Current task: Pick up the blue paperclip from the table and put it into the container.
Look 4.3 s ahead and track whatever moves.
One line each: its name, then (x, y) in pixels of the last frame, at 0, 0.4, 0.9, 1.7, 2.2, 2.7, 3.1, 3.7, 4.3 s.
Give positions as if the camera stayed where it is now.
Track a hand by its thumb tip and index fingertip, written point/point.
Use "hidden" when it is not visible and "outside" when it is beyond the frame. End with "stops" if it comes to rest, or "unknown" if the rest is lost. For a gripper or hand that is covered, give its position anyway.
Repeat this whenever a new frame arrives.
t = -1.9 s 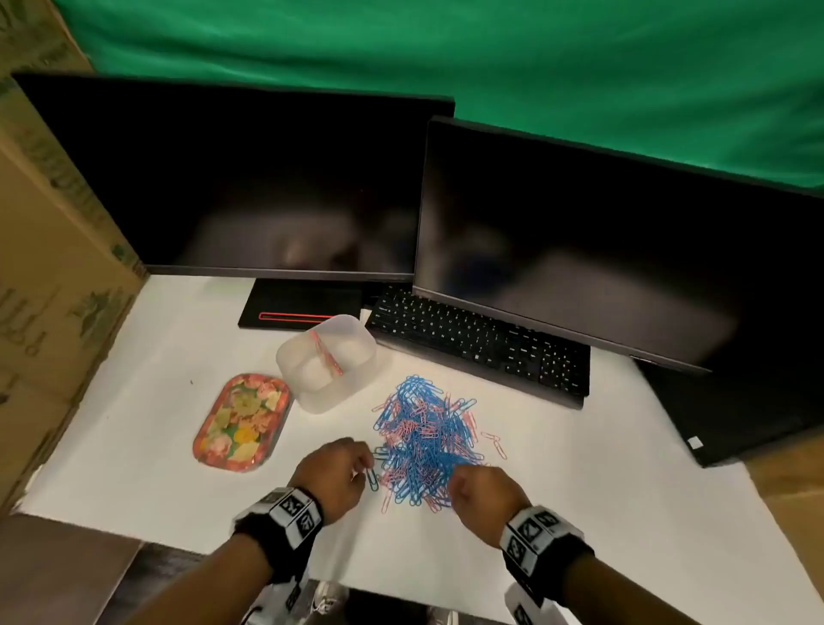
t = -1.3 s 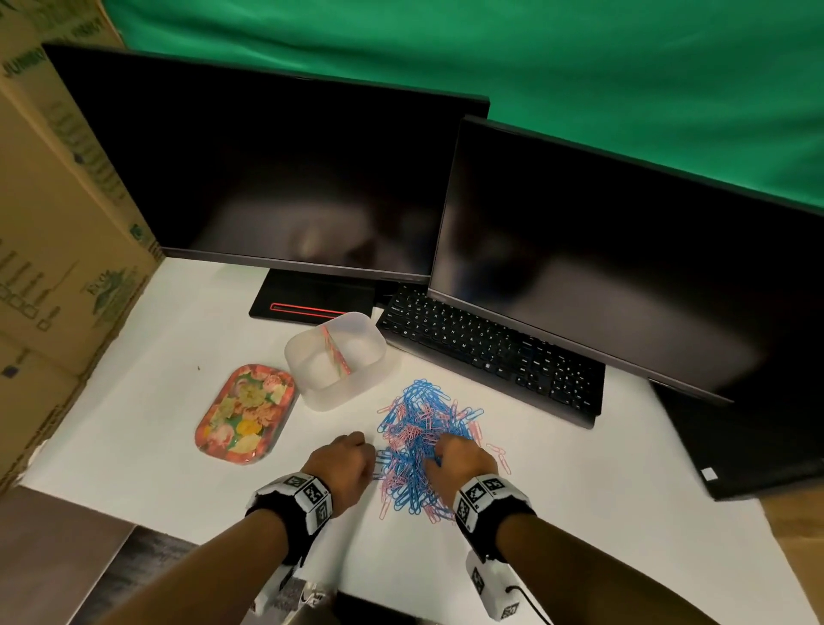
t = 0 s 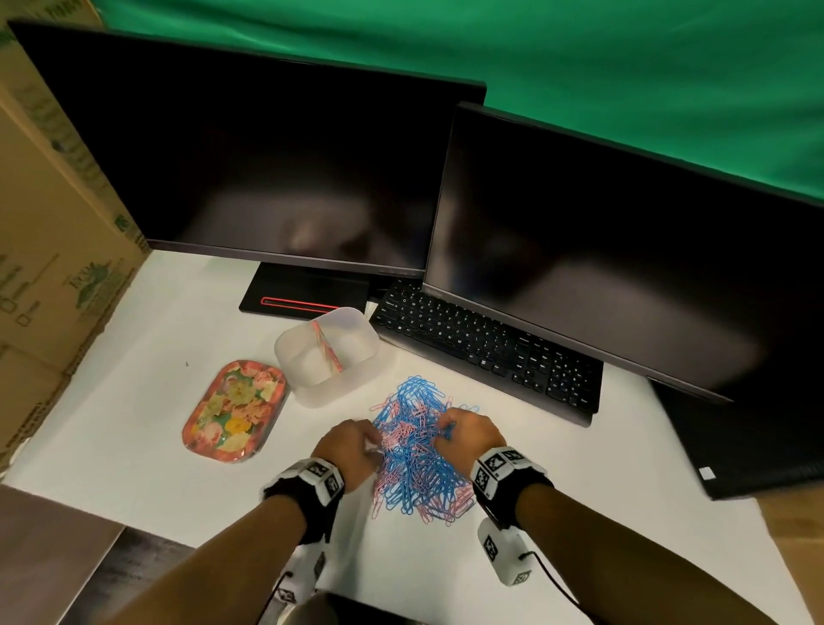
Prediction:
bunch of blue paperclips: hidden hidden (461, 432) (461, 439) (388, 388) (308, 365) stops
left hand: (378, 455)/(378, 449) (367, 445)/(370, 446) (349, 433)/(367, 435) (372, 453)/(365, 453) (317, 395)/(333, 382) (288, 339)/(296, 334) (358, 422)/(365, 423) (381, 456)/(382, 451) (371, 449)/(382, 448)
right hand: (436, 436)/(439, 428) (445, 425)/(435, 431) (452, 420)/(437, 412) (447, 415)/(438, 425) (365, 372)/(363, 377) (327, 326)/(325, 328) (446, 419)/(439, 427) (443, 476)/(431, 465) (444, 460)/(435, 460)

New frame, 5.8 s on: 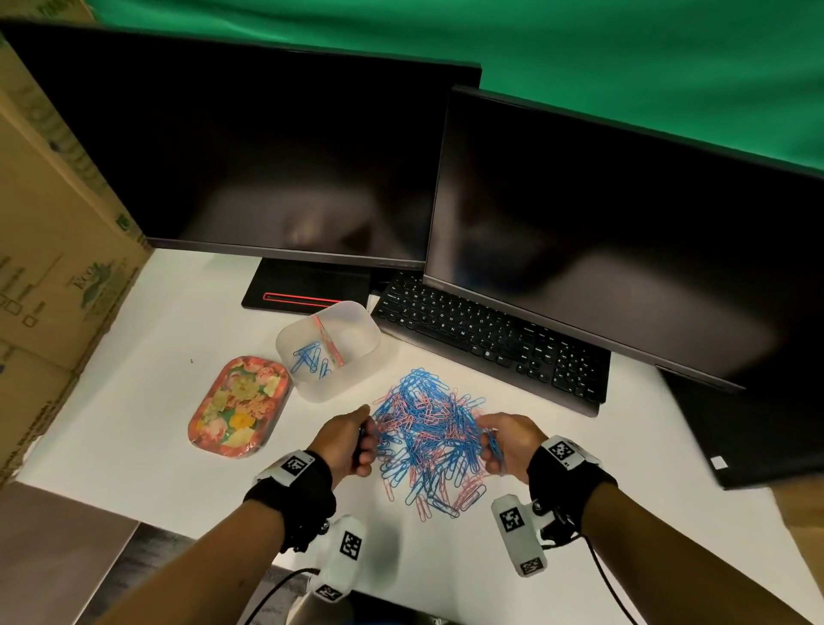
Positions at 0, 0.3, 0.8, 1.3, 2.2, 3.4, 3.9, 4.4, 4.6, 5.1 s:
left hand: (367, 410)/(368, 430) (378, 433)/(380, 442) (420, 460)/(404, 456) (389, 441)/(394, 447) (403, 439)/(406, 435) (295, 330)/(303, 322) (371, 445)/(372, 448) (373, 454)/(370, 451) (377, 450)/(371, 452) (347, 444)/(366, 436)
right hand: (477, 426)/(481, 431) (481, 447)/(489, 459) (479, 454)/(478, 459) (471, 451)/(468, 439) (465, 429)/(458, 424) (338, 321)/(329, 330) (460, 439)/(454, 445) (423, 456)/(412, 453) (399, 461)/(383, 453) (409, 448)/(400, 457)

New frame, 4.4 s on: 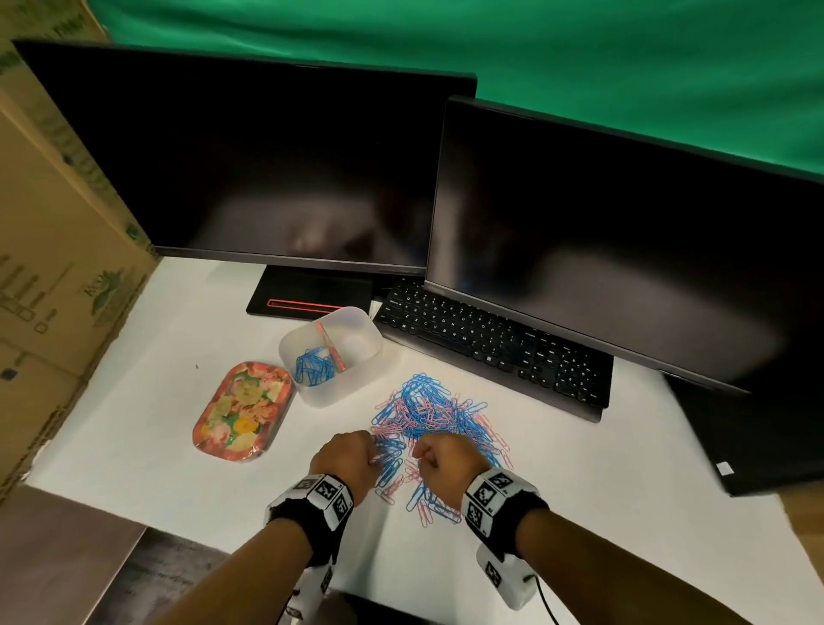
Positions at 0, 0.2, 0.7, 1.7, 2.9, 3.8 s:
left hand: (375, 459)/(371, 456) (379, 455)/(373, 456) (349, 448)/(367, 441) (352, 448)/(357, 445) (345, 443)/(357, 446) (361, 430)/(371, 437)
right hand: (424, 461)/(413, 458) (400, 466)/(384, 458) (411, 453)/(401, 461) (413, 421)/(415, 427) (389, 445)/(402, 433) (412, 434)/(407, 436)

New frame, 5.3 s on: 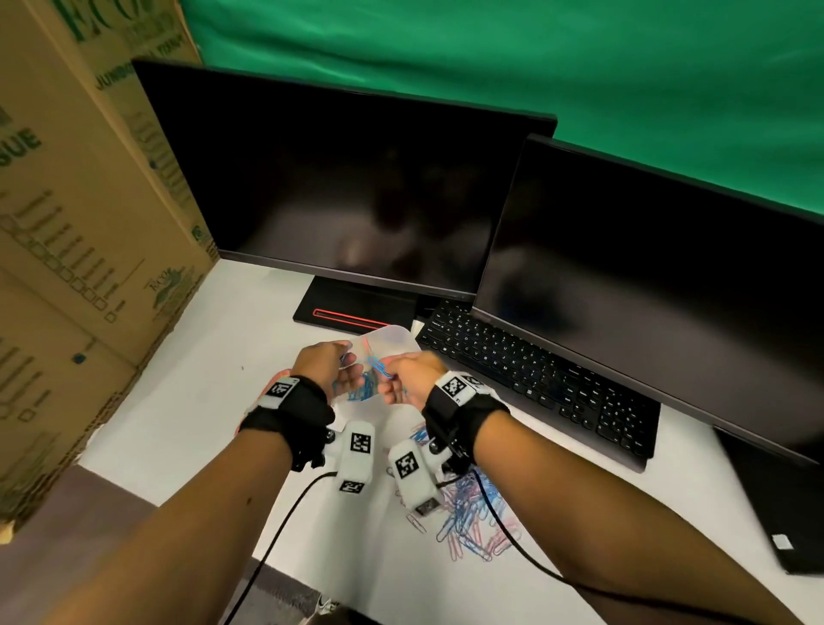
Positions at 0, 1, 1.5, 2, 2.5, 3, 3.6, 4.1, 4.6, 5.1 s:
bunch of blue paperclips: hidden hidden hidden (470, 445) (484, 456) (462, 450) (405, 387) hidden hidden hidden
bunch of blue paperclips: hidden hidden hidden (377, 458) hidden hidden (361, 384) hidden hidden hidden
left hand: (350, 347)/(356, 347) (430, 502)/(430, 500) (415, 477)/(421, 481) (374, 452)/(389, 442) (395, 475)/(395, 479) (393, 475)/(393, 475) (348, 376)/(362, 381) (349, 351)/(360, 342) (416, 455)/(422, 451) (418, 457)/(424, 460)
right hand: (386, 371)/(379, 370) (468, 498)/(450, 499) (453, 508)/(448, 511) (468, 457)/(462, 438) (489, 454)/(474, 444) (454, 431)/(447, 441) (393, 369)/(389, 377) (395, 339)/(393, 346) (493, 458)/(492, 474) (474, 550)/(483, 546)

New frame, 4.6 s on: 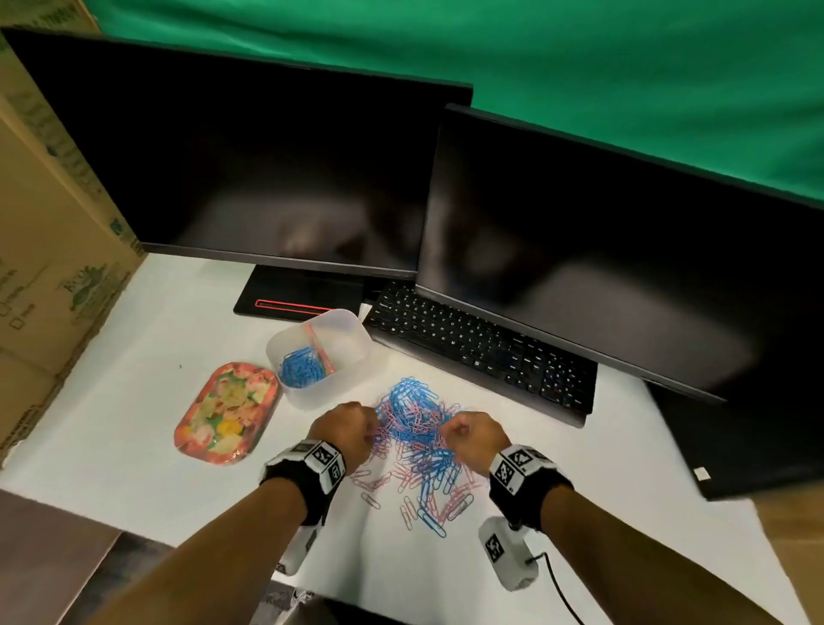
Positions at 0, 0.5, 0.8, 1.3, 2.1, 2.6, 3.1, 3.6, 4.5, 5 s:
bunch of blue paperclips: hidden hidden hidden hidden hidden (391, 448) hidden hidden hidden (344, 377)
left hand: (369, 435)/(376, 432) (371, 437)/(376, 439) (369, 441)/(383, 426) (406, 454)/(406, 454) (412, 478)/(421, 480) (388, 444)/(396, 446) (398, 438)/(396, 456) (412, 447)/(414, 454) (418, 443)/(419, 447) (345, 375)/(339, 373)
right hand: (443, 430)/(442, 445) (429, 519)/(438, 514) (442, 521)/(439, 513) (448, 534)/(428, 515) (503, 492)/(487, 488) (464, 478)/(428, 463) (449, 453)/(444, 460) (488, 447)/(475, 437) (459, 466)/(449, 462) (420, 410)/(429, 422)

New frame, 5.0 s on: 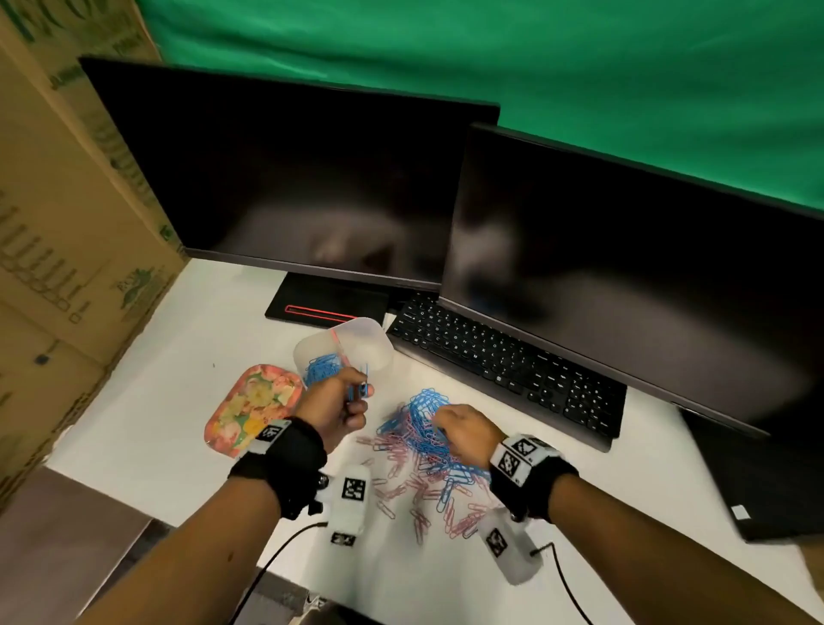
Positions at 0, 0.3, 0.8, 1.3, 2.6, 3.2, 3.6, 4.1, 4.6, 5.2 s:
bunch of blue paperclips: (363, 384) (318, 358) hidden hidden hidden hidden hidden hidden hidden hidden
bunch of blue paperclips: hidden hidden hidden hidden (407, 437) hidden hidden hidden (418, 442) (310, 363)
bunch of blue paperclips: hidden hidden hidden hidden hidden hidden hidden (495, 449) (477, 440) (347, 364)
left hand: (365, 382)/(358, 380) (319, 347)/(321, 351) (307, 322)/(308, 328) (414, 459)/(419, 463) (400, 451)/(415, 444) (412, 424)/(424, 434) (414, 434)/(428, 444) (428, 465)/(430, 467) (425, 453)/(435, 437) (311, 351)/(323, 351)
right hand: (437, 421)/(445, 434) (355, 355)/(352, 365) (336, 338)/(329, 351) (479, 450)/(470, 457) (494, 471)/(483, 459) (467, 477)/(459, 467) (466, 467)/(463, 464) (471, 450)/(471, 450) (476, 436)/(470, 421) (348, 362)/(338, 353)

